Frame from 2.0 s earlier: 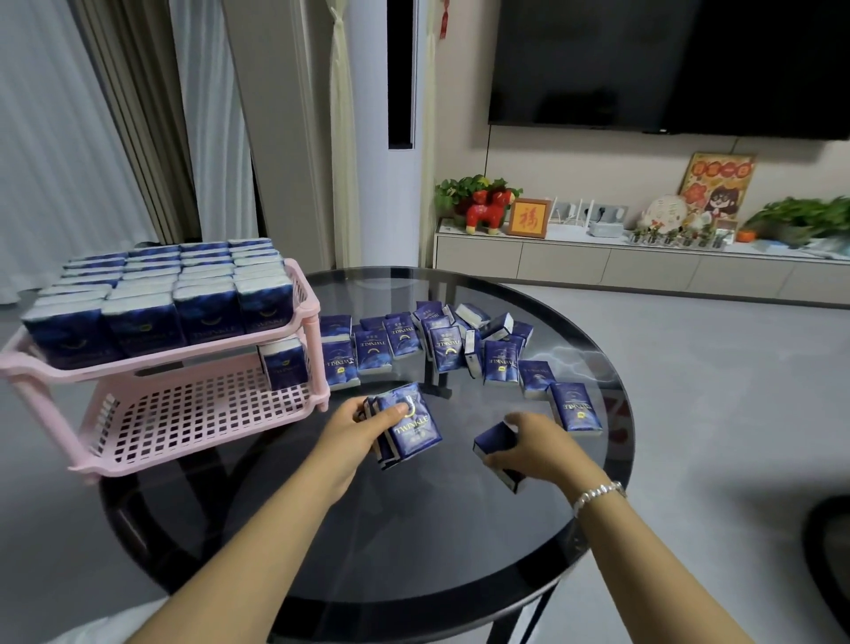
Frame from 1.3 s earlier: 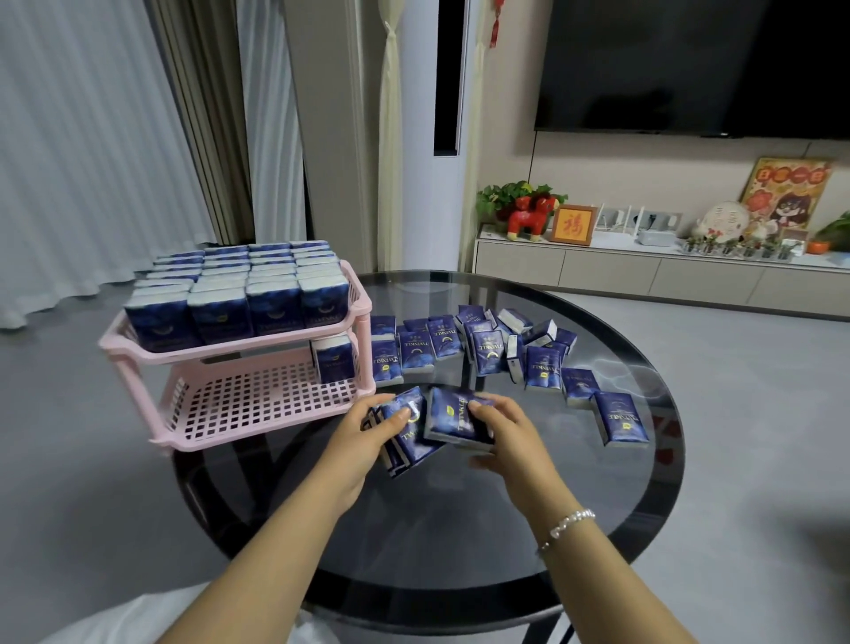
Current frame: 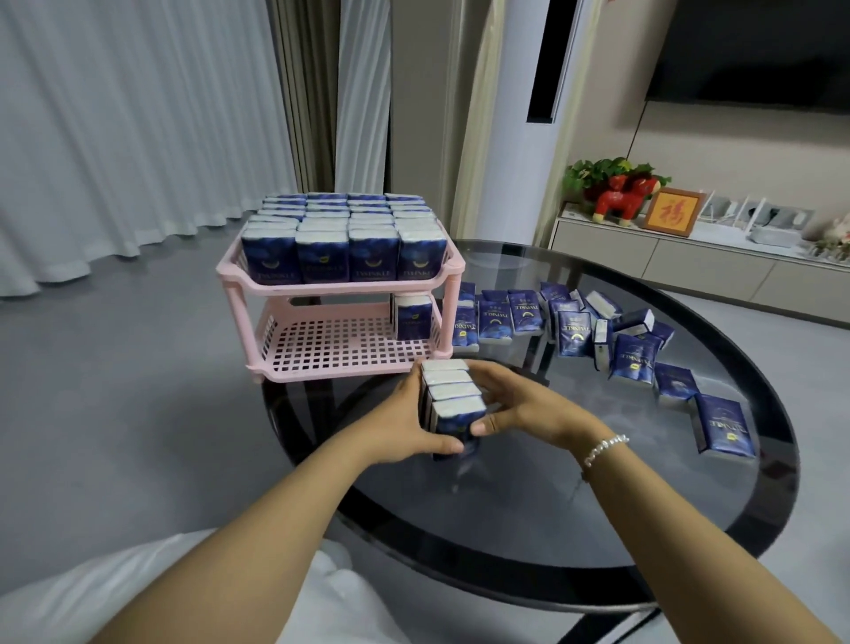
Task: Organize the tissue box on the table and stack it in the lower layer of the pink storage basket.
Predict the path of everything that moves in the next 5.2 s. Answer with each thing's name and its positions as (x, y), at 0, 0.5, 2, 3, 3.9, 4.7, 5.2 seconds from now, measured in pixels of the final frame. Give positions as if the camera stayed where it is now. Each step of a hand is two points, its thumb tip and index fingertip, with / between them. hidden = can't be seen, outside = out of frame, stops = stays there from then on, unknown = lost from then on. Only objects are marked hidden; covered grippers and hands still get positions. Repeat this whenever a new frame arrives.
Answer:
blue tissue pack: (458, 424) (405, 359) (410, 335) (423, 343) (415, 339) stops
bunch of blue tissue packs: (448, 386) (390, 329) (410, 306) (423, 317) (416, 313) stops
blue tissue pack: (725, 426) (725, 426) (725, 426) (725, 426) (725, 426) (715, 413) (650, 388)
left hand: (463, 448)/(437, 360) (407, 375)/(374, 317) (418, 344)/(399, 304) (434, 334)/(431, 293) (428, 329)/(399, 303) (605, 388)/(601, 386) (609, 370)/(617, 376)
right hand: (469, 432)/(450, 365) (443, 342)/(449, 331) (442, 346)/(435, 334) (444, 345)/(437, 331) (453, 347)/(449, 330) (694, 400)/(707, 383) (623, 400)/(669, 345)

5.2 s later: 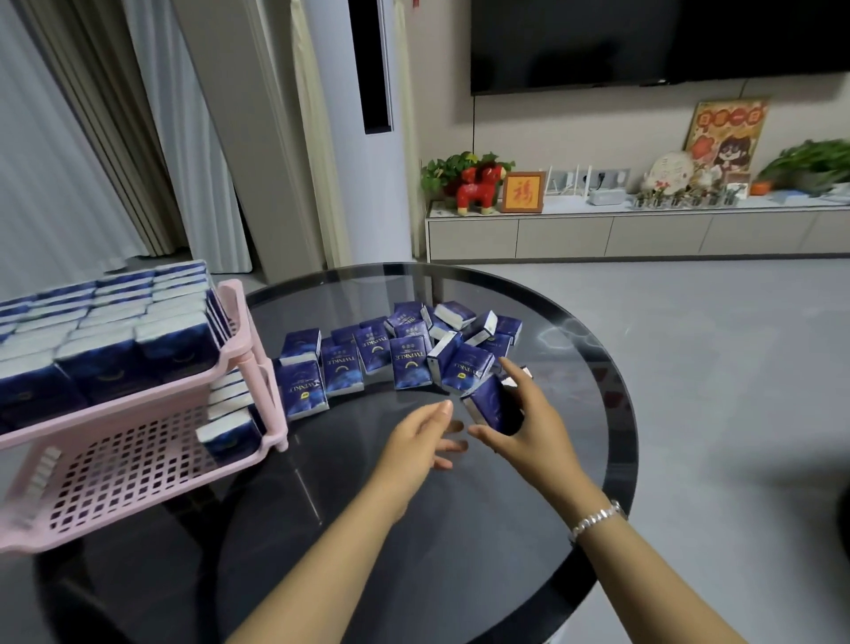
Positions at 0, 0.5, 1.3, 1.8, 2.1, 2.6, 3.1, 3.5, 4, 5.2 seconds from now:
blue tissue pack: (493, 405) (421, 437) (392, 429) (380, 423) (371, 416) (360, 415) (366, 425) (350, 416) hidden hidden
blue tissue pack: (518, 381) (484, 419) (449, 410) (413, 406) (405, 406) (391, 405) (391, 415) (374, 410) hidden hidden
blue tissue pack: (467, 369) (467, 369) (467, 369) (467, 369) (459, 365) (460, 377) (401, 388) (379, 391) (368, 394) (297, 450)
blue tissue pack: (444, 356) (444, 356) (444, 356) (444, 356) (444, 356) (444, 356) (444, 356) (444, 356) (437, 355) (334, 419)
left hand: (445, 403)/(457, 405) (406, 433)/(400, 418) (396, 436)/(392, 416) (398, 406)/(394, 402) (381, 398)/(377, 395) (371, 397)/(367, 399) (378, 409)/(377, 405) (366, 391)/(374, 398) (364, 392)/(363, 400) (304, 445)/(312, 427)
right hand: (467, 430)/(497, 358) (470, 417)/(473, 390) (440, 415)/(434, 409) (404, 402)/(389, 394) (449, 361)/(462, 345) (450, 373)/(476, 357) (412, 382)/(426, 391) (387, 384)/(378, 373) (430, 342)/(429, 331) (358, 438)/(344, 396)

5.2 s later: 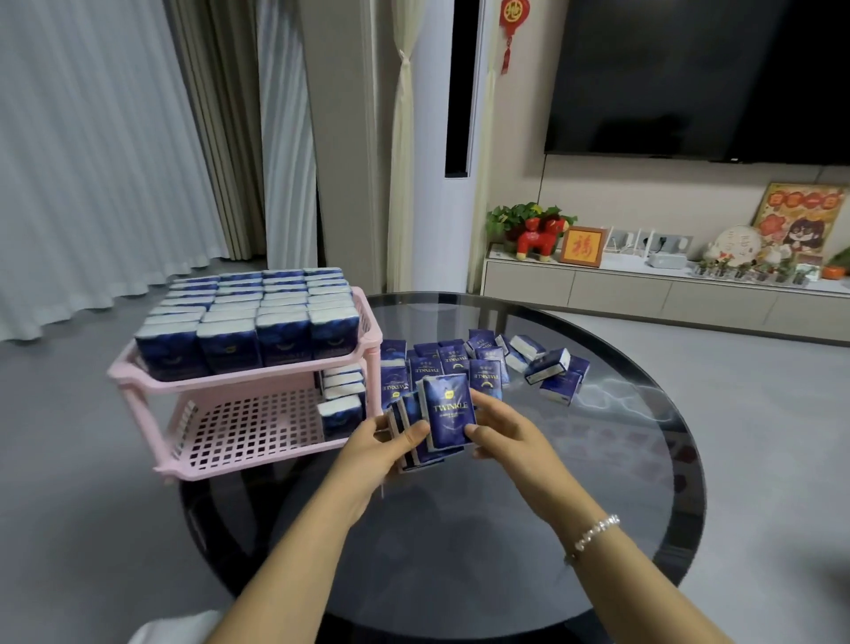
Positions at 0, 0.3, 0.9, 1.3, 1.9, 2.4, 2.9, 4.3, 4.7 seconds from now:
blue tissue pack: (417, 429) (384, 447) (320, 482) (334, 471) hidden hidden hidden hidden hidden
blue tissue pack: (448, 410) (400, 438) (350, 505) (348, 504) (283, 427) (297, 402) (299, 398) stops
left hand: (437, 421)/(418, 417) (406, 448)/(380, 429) (349, 528)/(289, 433) (364, 515)/(296, 425) (294, 432)/(253, 389) (311, 403)/(277, 376) (306, 404)/(290, 376) (293, 406)/(273, 392) (342, 420)/(345, 416)
right hand: (466, 429)/(460, 392) (417, 454)/(404, 411) (365, 521)/(344, 425) (364, 516)/(342, 422) (360, 417)/(372, 398) (362, 414)/(365, 408) (363, 412)/(367, 404) (364, 414)/(365, 408) (395, 411)/(395, 396)

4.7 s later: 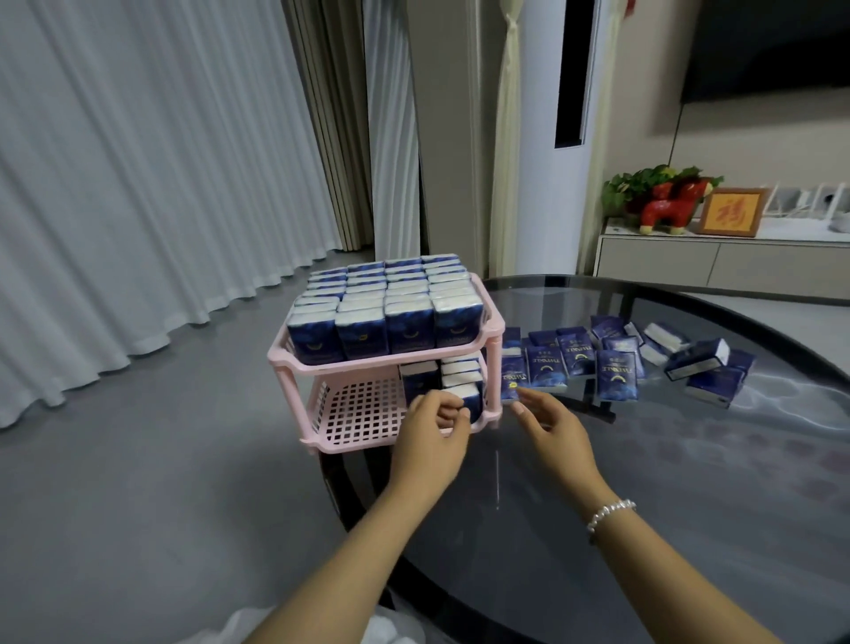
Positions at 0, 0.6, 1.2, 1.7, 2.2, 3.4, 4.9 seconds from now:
blue tissue pack: (616, 374) (611, 374) (614, 379) (663, 433) (717, 469) (530, 441) (478, 427)
blue tissue pack: (514, 374) (505, 386) (498, 396) (520, 445) (522, 466) (453, 456) (421, 455)
blue tissue pack: (546, 368) (544, 360) (560, 421) (573, 471) (551, 486) stops
blue tissue pack: (578, 353) (578, 353) (563, 368) (578, 413) stops
blue tissue pack: hidden hidden hidden (561, 388) (558, 413) (581, 477) (581, 477)
blue tissue pack: (622, 348) (622, 348) (621, 347) (664, 392) (704, 428) (488, 446) (435, 434)
left hand: (461, 411)/(463, 408) (551, 352)/(536, 329) (568, 354)/(548, 344) (592, 403)/(583, 392) (634, 426)/(587, 417) (455, 401)/(469, 418) (435, 446)/(439, 417)
right hand: (512, 404)/(512, 389) (615, 367)/(626, 346) (612, 366)/(620, 351) (655, 415)/(665, 401) (714, 451)/(726, 428) (514, 428)/(505, 420) (489, 423)/(471, 384)

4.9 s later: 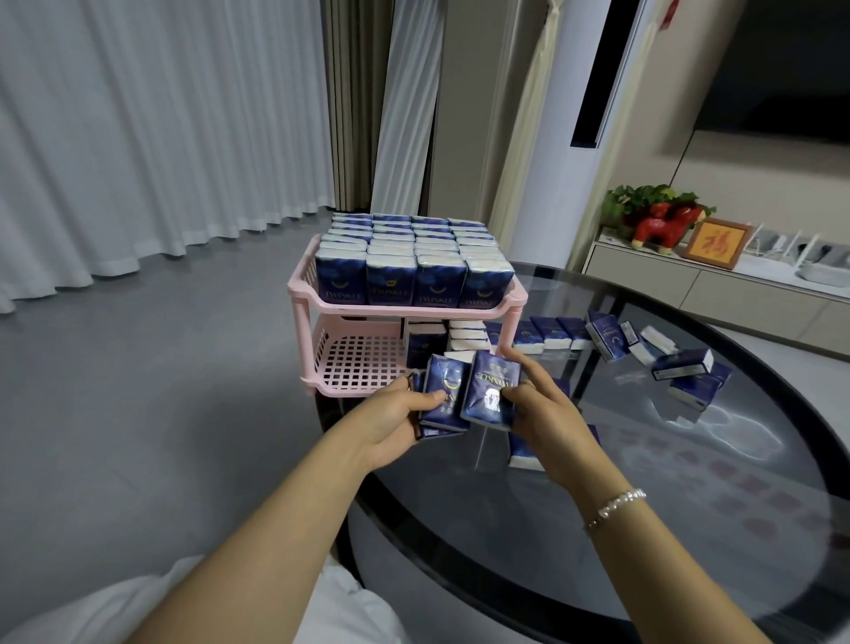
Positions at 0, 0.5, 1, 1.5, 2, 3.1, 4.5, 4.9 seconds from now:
blue tissue pack: (491, 389) (502, 376) (459, 397) (447, 436) (438, 418) (425, 368) stops
blue tissue pack: (428, 409) (426, 406) (417, 399) (432, 387) (430, 372) hidden hidden hidden
blue tissue pack: (446, 390) (449, 391) (432, 395) (443, 400) (433, 385) (426, 342) hidden hidden
left hand: (445, 401)/(451, 375) (446, 396)/(453, 372) (459, 392)/(447, 371) (441, 445)/(402, 363) (437, 426)/(418, 365) (428, 373)/(410, 313) (513, 411)/(505, 400) (553, 450)/(522, 414)
right hand: (504, 386)/(492, 347) (509, 382)/(521, 343) (456, 398)/(474, 400) (454, 443)/(446, 371) (453, 423)/(447, 364) (490, 364)/(490, 346) (582, 418)/(580, 398) (573, 449)/(591, 420)

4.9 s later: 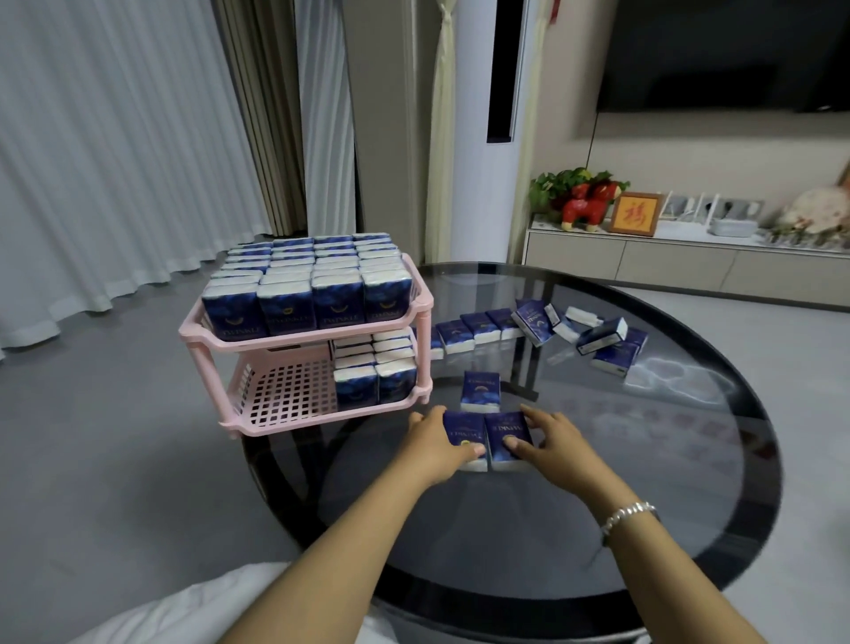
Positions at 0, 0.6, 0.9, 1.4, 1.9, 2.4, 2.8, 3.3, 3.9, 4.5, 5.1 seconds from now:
blue tissue pack: (466, 440) (474, 416) (465, 422) (452, 409) (428, 398) (408, 407) (427, 418) (439, 420) (495, 383) (498, 369) (349, 385)
blue tissue pack: (481, 392) (481, 392) (481, 392) (481, 392) (478, 386) (487, 415) (511, 407) (474, 410) (520, 389) (509, 411) (369, 432)
blue tissue pack: (509, 440) (524, 410) (488, 419) (459, 438) (443, 409) (430, 403) (451, 413) (453, 418) (505, 380) (503, 376) (350, 398)
left hand: (484, 445)/(454, 414) (475, 406)/(474, 389) (486, 429)/(477, 399) (460, 432)/(466, 389) (447, 408)/(433, 391) (435, 397)/(428, 397) (455, 402)/(447, 414) (466, 401)/(465, 398) (522, 385)/(511, 374) (511, 418)/(492, 367) (366, 444)/(351, 384)
right hand: (504, 440)/(520, 407) (517, 412)/(529, 396) (485, 407)/(499, 414) (466, 446)/(466, 411) (479, 388)/(472, 372) (464, 414)/(481, 389) (508, 377)/(518, 396) (474, 380)/(465, 367) (530, 361)/(521, 336) (518, 411)/(506, 361) (359, 441)/(336, 376)

